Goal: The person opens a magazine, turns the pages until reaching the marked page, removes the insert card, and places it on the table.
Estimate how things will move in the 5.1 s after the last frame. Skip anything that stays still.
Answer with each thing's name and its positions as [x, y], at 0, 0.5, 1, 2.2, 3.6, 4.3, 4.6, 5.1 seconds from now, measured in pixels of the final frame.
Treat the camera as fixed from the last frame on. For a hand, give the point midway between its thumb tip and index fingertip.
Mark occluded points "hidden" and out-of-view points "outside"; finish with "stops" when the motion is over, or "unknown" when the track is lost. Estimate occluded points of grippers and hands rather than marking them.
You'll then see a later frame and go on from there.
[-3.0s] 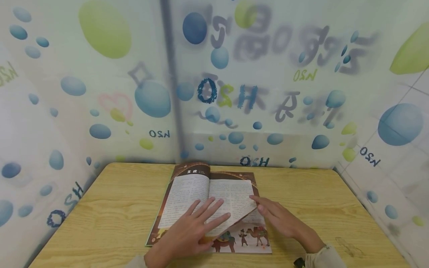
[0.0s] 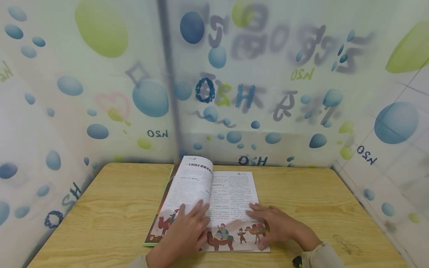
left hand: [201, 228] [203, 227] [208, 234] [206, 230] [217, 227] [212, 227] [212, 229] [205, 233]

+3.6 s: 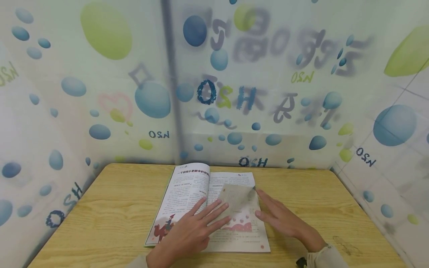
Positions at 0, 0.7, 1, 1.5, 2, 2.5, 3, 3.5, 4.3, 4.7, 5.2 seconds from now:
left hand: [218, 227] [213, 227] [212, 229] [206, 233] [205, 230] [203, 227] stops
right hand: [254, 200] [250, 230] unknown

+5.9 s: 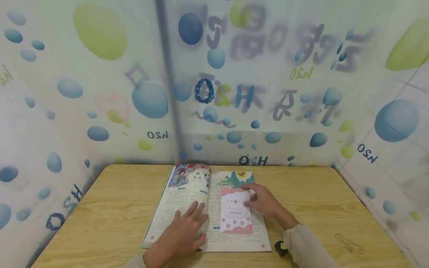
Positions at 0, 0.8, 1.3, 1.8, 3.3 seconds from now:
pink and white insert card: [236, 210] [235, 212] [241, 209] [261, 204] [290, 211]
right hand: [239, 196] [241, 193] [248, 190] [268, 187] [292, 195]

